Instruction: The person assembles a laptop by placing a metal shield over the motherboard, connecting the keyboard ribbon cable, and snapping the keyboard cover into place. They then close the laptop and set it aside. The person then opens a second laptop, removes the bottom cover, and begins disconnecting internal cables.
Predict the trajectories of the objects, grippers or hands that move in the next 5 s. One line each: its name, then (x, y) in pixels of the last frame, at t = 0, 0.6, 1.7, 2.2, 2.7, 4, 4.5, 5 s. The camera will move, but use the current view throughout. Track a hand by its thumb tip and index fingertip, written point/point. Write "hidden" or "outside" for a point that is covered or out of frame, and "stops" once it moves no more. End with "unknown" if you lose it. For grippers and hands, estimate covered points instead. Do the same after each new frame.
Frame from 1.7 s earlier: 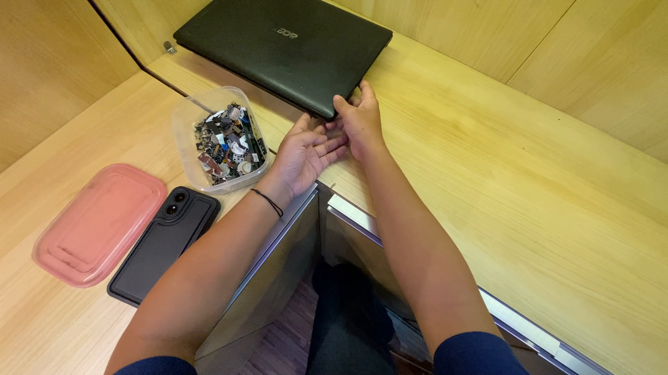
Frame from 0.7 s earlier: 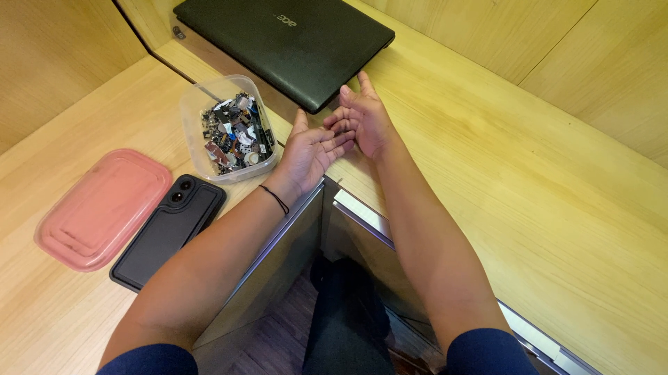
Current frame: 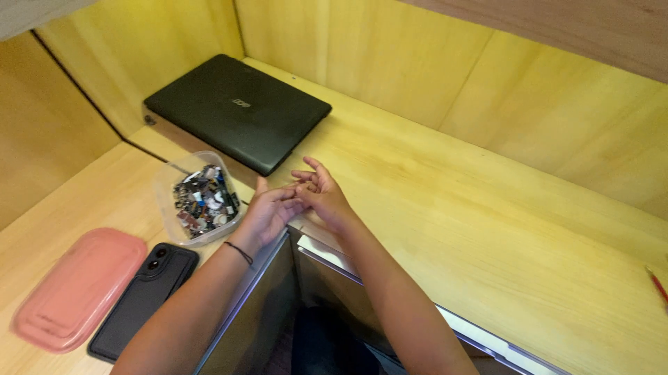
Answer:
pink plastic lid: (80, 289) (80, 289) (80, 289) (80, 289) (80, 289) (84, 285) (76, 278) (194, 184)
bunch of red and teal screwdrivers: (659, 289) (659, 289) outside (653, 247) (637, 235) hidden hidden (618, 228)
left hand: (292, 194)/(260, 169) (279, 190)/(267, 189) (393, 247)/(408, 218) (443, 244)/(435, 214) (396, 282)/(405, 268) (113, 314)/(42, 289) (115, 278)/(26, 279) (233, 174)/(165, 186)
right hand: (296, 192)/(306, 156) (521, 349)/(515, 328) outside unknown

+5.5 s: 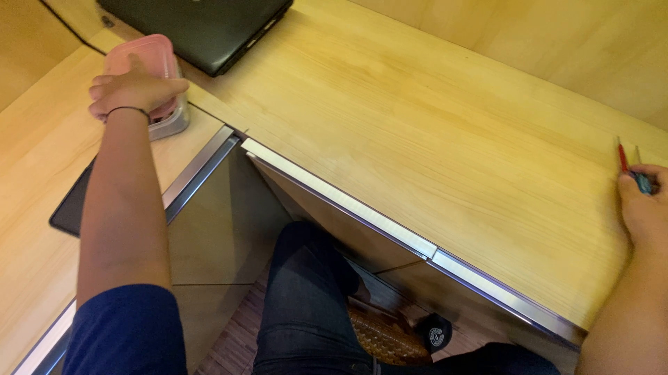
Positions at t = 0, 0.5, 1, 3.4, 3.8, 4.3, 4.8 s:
clear plastic container of small parts: (167, 112) (169, 112) (183, 122) (378, 116) (381, 110) (372, 101) (368, 101)
pink plastic lid: (143, 68) (159, 70) (179, 80) (384, 90) (377, 92) (369, 85) (364, 84)
bunch of red and teal screwdrivers: (635, 175) (651, 172) (657, 174) (634, 171) (635, 177) (635, 171) (634, 170)
left hand: (189, 87)/(130, 52) (182, 92)/(142, 58) (196, 106)/(164, 68) (453, 192)/(485, 167) (371, 139)/(359, 95) (366, 128)/(347, 99) (360, 126)/(342, 100)

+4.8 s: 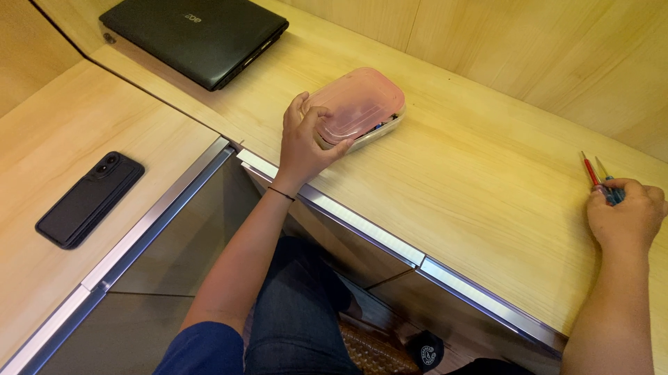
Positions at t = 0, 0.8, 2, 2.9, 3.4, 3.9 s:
black Acer laptop: (195, 31) (195, 31) (195, 31) (205, 23) (210, 41) (210, 41)
clear plastic container of small parts: (357, 120) (356, 114) (368, 114) (372, 116) stops
pink plastic lid: (353, 104) (351, 102) (366, 104) (371, 106) stops
left hand: (349, 143)/(332, 118) (348, 139)/(328, 113) (328, 108)/(304, 64) (248, 71)/(230, 54) (246, 77)/(248, 73) (343, 144)/(350, 108)
right hand: (600, 192)/(608, 185) (412, 116)/(414, 95) (410, 132)/(415, 101) (415, 129)/(416, 102) (420, 132)/(418, 108) (417, 129)/(420, 122)

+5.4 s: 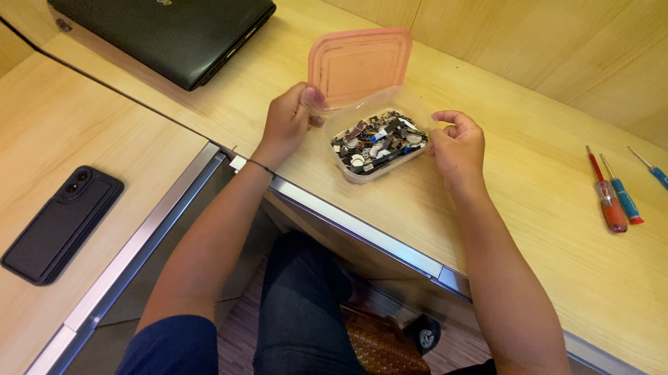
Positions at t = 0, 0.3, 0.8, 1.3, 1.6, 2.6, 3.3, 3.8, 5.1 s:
clear plastic container of small parts: (381, 139) (421, 159) (421, 159) (483, 187) (493, 205) (487, 201) (300, 101) (315, 99) hidden
pink plastic lid: (359, 68) (332, 81) (336, 105) (286, 42) stops
left hand: (312, 88)/(323, 100) (298, 96)/(285, 68) (304, 124)/(306, 109) (443, 143)/(431, 148) (485, 166)/(480, 172) (450, 170)/(461, 167) (253, 88)/(252, 73) (272, 138)/(292, 135) unknown
right hand: (437, 139)/(436, 119) (471, 132)/(468, 134) (445, 175)/(440, 169) (477, 172)/(474, 170) (485, 188)/(484, 189) (511, 165)/(508, 168) (504, 171)/(495, 174) (503, 171)/(495, 170) outside

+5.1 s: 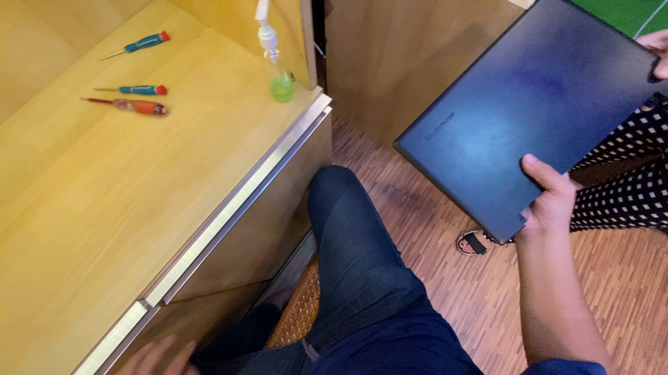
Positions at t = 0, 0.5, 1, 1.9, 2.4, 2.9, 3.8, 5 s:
slim black laptop: (532, 115) (438, 182) (179, 322) outside outside outside outside outside
right hand: (526, 163)/(535, 139) (457, 239)/(451, 214) (273, 300)/(228, 244) (141, 329)/(96, 301) (95, 116)/(80, 86) (70, 76)/(62, 20) (81, 66)/(46, 24) (81, 193)/(75, 204)

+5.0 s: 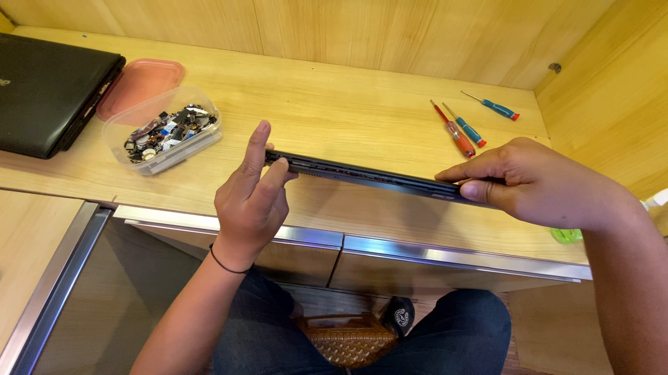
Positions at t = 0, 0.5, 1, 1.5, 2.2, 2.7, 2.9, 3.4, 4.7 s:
slim black laptop: (371, 175) (370, 170) (374, 139) (404, 115) (417, 127) (393, 188) (392, 182) (407, 122) (371, 169)
black laptop bottom cover: (371, 183) (367, 178) (372, 169) (370, 209) (321, 250) (160, 196) (51, 98) (13, 106) (97, 96)
left hand: (283, 161)/(283, 167) (273, 152)/(281, 160) (278, 146)/(281, 155) (262, 192)/(272, 195) (229, 233)/(234, 230) outside outside (61, 165)/(71, 155) (365, 176)/(368, 167)
right hand: (464, 191)/(438, 185) (462, 177)/(452, 183) (471, 131)/(479, 149) (492, 82)/(496, 98) (474, 96)/(481, 92) (447, 178)/(455, 175) (453, 182)/(460, 179) (462, 83)/(464, 75) (378, 179)/(384, 175)

